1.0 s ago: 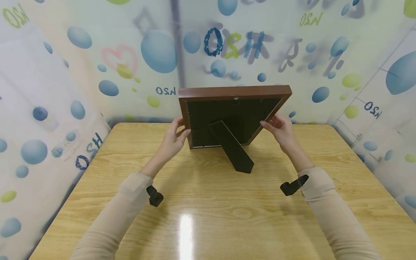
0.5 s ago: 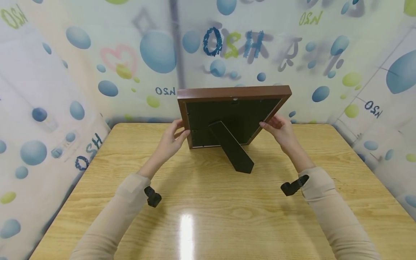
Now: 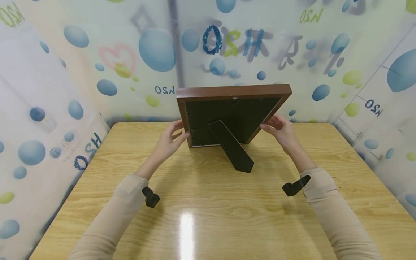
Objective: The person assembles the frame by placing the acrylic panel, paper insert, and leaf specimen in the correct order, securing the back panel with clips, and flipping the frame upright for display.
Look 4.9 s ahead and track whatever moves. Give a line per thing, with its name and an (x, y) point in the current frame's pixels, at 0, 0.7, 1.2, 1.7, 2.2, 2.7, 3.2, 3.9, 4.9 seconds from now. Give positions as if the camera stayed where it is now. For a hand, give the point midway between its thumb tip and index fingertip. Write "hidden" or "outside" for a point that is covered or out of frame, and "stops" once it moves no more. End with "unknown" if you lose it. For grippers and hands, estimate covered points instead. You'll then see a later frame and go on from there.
brown wooden picture frame with leaves: (228, 119) (228, 120) (228, 119) (228, 119) (231, 118) (237, 115) (241, 112) (239, 122) (226, 128)
left hand: (183, 127) (183, 129) (185, 136) (190, 145) (208, 156) (227, 156) (240, 153) (200, 139) (183, 133)
right hand: (258, 120) (257, 119) (252, 113) (251, 104) (244, 97) unknown

